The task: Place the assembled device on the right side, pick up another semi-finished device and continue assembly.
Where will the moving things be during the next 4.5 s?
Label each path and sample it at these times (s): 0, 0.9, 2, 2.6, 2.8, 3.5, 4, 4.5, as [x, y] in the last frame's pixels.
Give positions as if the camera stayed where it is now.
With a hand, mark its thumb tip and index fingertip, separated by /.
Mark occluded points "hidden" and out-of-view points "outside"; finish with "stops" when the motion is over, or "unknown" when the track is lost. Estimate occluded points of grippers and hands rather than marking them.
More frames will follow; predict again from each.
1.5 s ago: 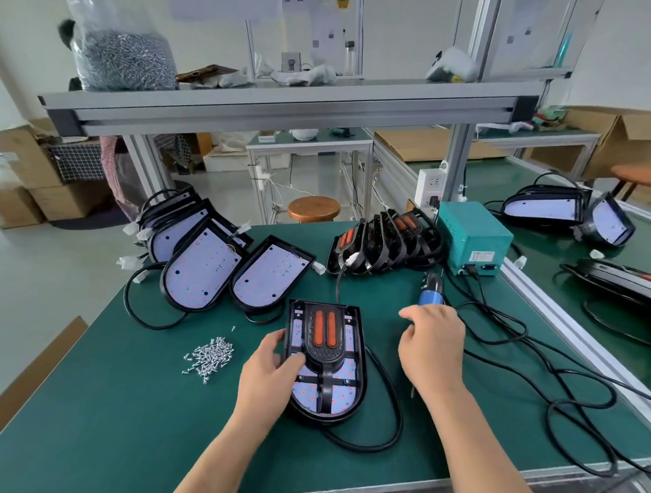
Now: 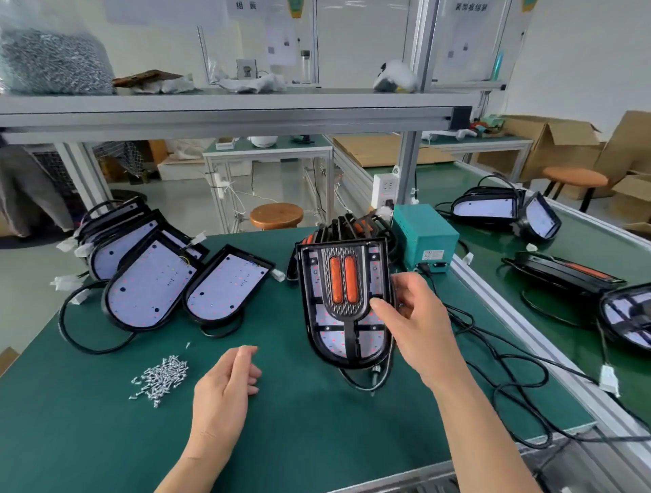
assembled black lamp with orange strips: [346, 302] [543, 282] [515, 245] stops
black lamp base with white panel and cable: [227, 287] [227, 287] [227, 287] [227, 287] [227, 287] [228, 283] [239, 289] [277, 319]
black cover frame with orange strips: [304, 247] [304, 247] [304, 247] [304, 247] [304, 247] [299, 279] [321, 273] [329, 276]
left hand: [244, 349]/[264, 359] [290, 352]/[297, 355] [290, 351]/[295, 362] [281, 352]/[289, 354] [280, 352]/[289, 354] [240, 339]/[232, 317] [246, 339]/[260, 326] [312, 389]/[320, 376]
right hand: [373, 297]/[380, 282] [534, 298]/[538, 298] [481, 273]/[469, 285] [305, 284]/[312, 259] [307, 280]/[310, 258] [291, 327]/[293, 296] [304, 304]/[308, 284] [325, 292]/[355, 264]

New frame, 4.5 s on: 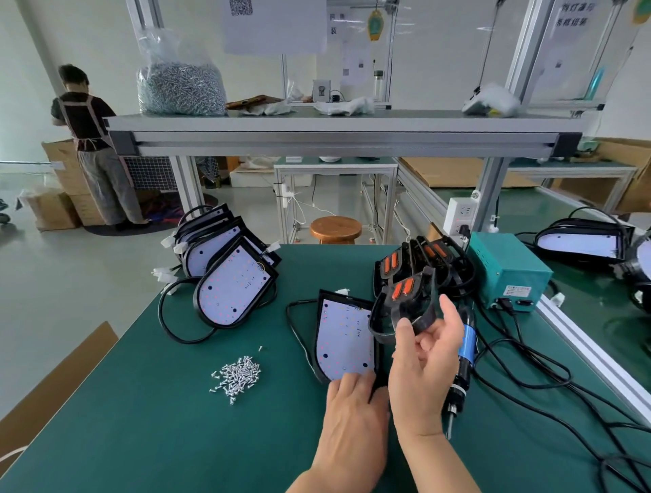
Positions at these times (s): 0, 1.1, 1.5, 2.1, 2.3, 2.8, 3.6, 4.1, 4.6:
blue and black electric screwdriver: [465, 351] [465, 351] [465, 351] [465, 351] [465, 351] [465, 351] [482, 342] [497, 345] [506, 323]
black lamp base with white panel and cable: [346, 337] [352, 353] [353, 354] [363, 364] [362, 367] [360, 381] [372, 392] stops
black cover frame with orange strips: [405, 302] [352, 332] [355, 337] [366, 344] [365, 346] [362, 357] [369, 370] stops
left hand: [378, 418]/[387, 406] [325, 335]/[323, 322] [329, 349]/[330, 338] [286, 346]/[286, 338] [262, 346]/[245, 337] [259, 344]/[261, 349] [284, 349]/[286, 352] [282, 346]/[285, 347] [366, 361]/[374, 352]
right hand: [406, 320]/[439, 294] [371, 365]/[377, 351] [372, 367]/[374, 354] [354, 387]/[346, 342] [359, 392]/[345, 351] [354, 393]/[350, 367] [465, 337]/[481, 343] [501, 307]/[480, 315] [509, 279]/[505, 295]

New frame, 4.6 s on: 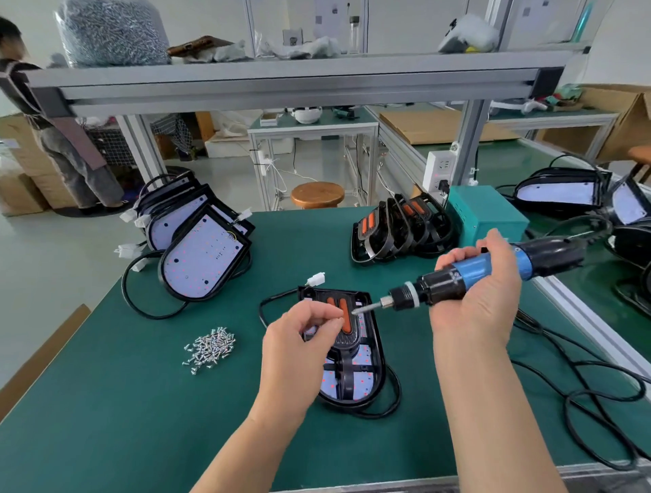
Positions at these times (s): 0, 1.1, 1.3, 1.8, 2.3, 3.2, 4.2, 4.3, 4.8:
blue and black electric screwdriver: [476, 272] [466, 278] [467, 278] [459, 285] [450, 218] [425, 220] [399, 216] [394, 214] [473, 237]
small silver screw: [347, 314] [345, 317] [347, 317] [343, 319] [368, 297] [361, 305] hidden hidden hidden
left hand: [337, 322]/[344, 312] [345, 320]/[348, 309] [344, 321]/[348, 313] [348, 327]/[344, 289] [343, 318]/[317, 302] [341, 316]/[321, 301] stops
right hand: [481, 228]/[476, 245] [468, 235]/[468, 247] [468, 238]/[467, 252] [455, 250]/[456, 259] [429, 195]/[441, 204] [403, 200]/[412, 206] [374, 214]/[382, 216] [367, 215]/[374, 212] [453, 207]/[461, 212]

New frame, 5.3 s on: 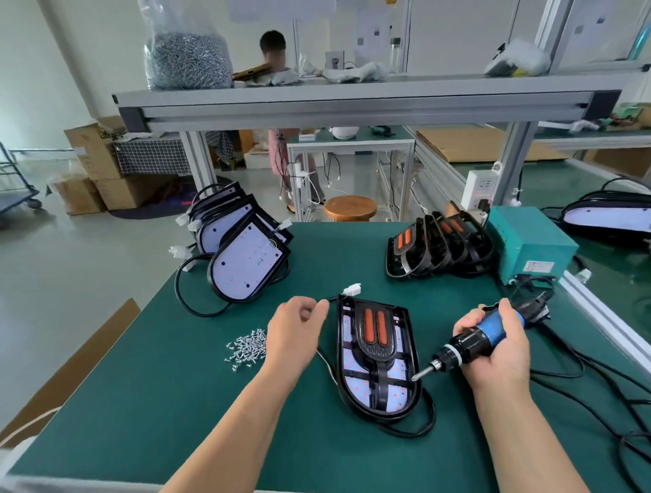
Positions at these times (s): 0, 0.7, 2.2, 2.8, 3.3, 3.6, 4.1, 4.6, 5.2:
blue and black electric screwdriver: [488, 330] [486, 331] [507, 329] [503, 333] [491, 343] [490, 341] [512, 310] [486, 282] [472, 284]
small silver screw: hidden hidden [400, 340] [399, 345] [402, 352] [402, 347] [405, 370] [407, 371] hidden
left hand: [324, 302]/[321, 308] [262, 336]/[258, 334] [397, 347]/[401, 341] [394, 350]/[404, 349] [379, 349]/[391, 353] [386, 346]/[395, 345] [372, 334]/[330, 313] [379, 343]/[352, 331] [380, 343]/[354, 330]
right hand: [494, 296]/[489, 308] [488, 295]/[478, 308] [504, 291]/[508, 305] [499, 297]/[502, 309] [482, 309]/[484, 324] [482, 307]/[483, 321] [498, 279]/[508, 286] [455, 263]/[467, 264] [436, 271]/[451, 275]

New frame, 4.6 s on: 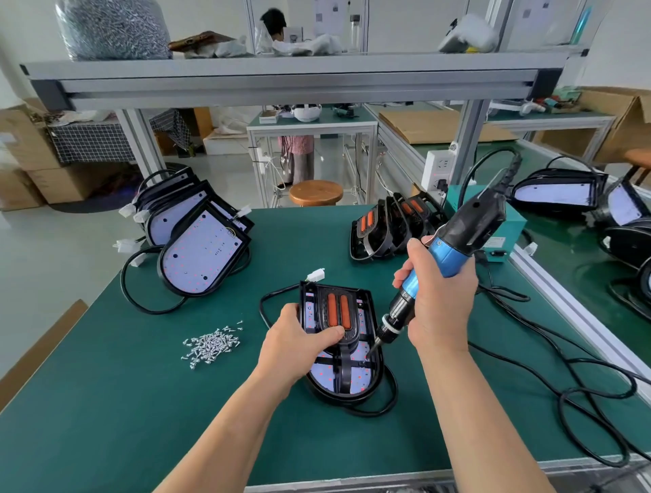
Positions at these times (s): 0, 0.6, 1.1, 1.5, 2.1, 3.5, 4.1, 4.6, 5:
blue and black electric screwdriver: [441, 259] [428, 262] [419, 256] [470, 264] [448, 315] [459, 292] [461, 295] [457, 282] [407, 253]
small silver screw: hidden hidden hidden hidden hidden [347, 328] [348, 339] [339, 330] [325, 350]
left hand: [343, 327]/[316, 317] [343, 327]/[317, 316] [344, 327]/[318, 314] [344, 328]/[320, 315] [233, 313]/[238, 314] [343, 336]/[352, 326] [339, 342]/[355, 325] [310, 309]/[308, 300] [334, 310]/[311, 331]
right hand: [411, 242]/[424, 243] [394, 251]/[408, 255] [385, 253]/[396, 250] [449, 235]/[456, 234] [448, 282]/[439, 291] [453, 254]/[453, 267] [450, 260]/[457, 269] [444, 249]/[452, 258] [378, 236]/[394, 238]

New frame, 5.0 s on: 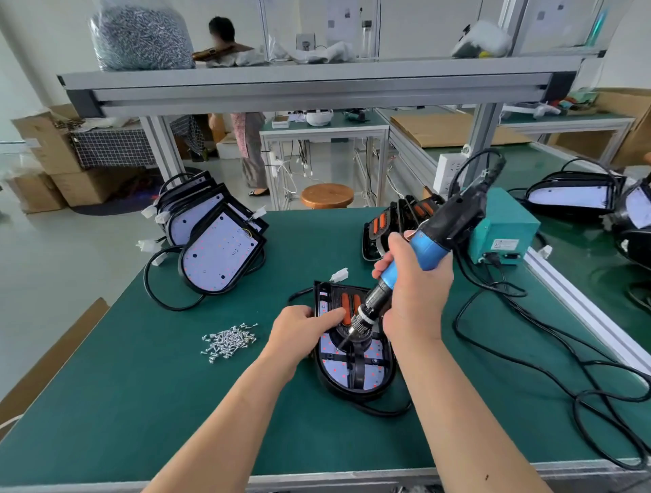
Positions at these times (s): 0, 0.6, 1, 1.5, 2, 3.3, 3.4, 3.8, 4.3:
blue and black electric screwdriver: [420, 253] [400, 247] [380, 245] [378, 249] [393, 253] [449, 308] [450, 307] [453, 306] [447, 304]
left hand: [348, 308]/[324, 330] [349, 310]/[324, 320] [344, 311]/[317, 322] [340, 313]/[307, 322] [345, 309]/[314, 321] [257, 311]/[257, 314] [279, 308]/[279, 309] [364, 337]/[372, 320] [360, 336]/[374, 324]
right hand: [392, 237]/[407, 239] [369, 235]/[384, 233] [349, 237]/[365, 229] [347, 248]/[361, 243] [357, 253]/[367, 240] [451, 277]/[445, 286] stops

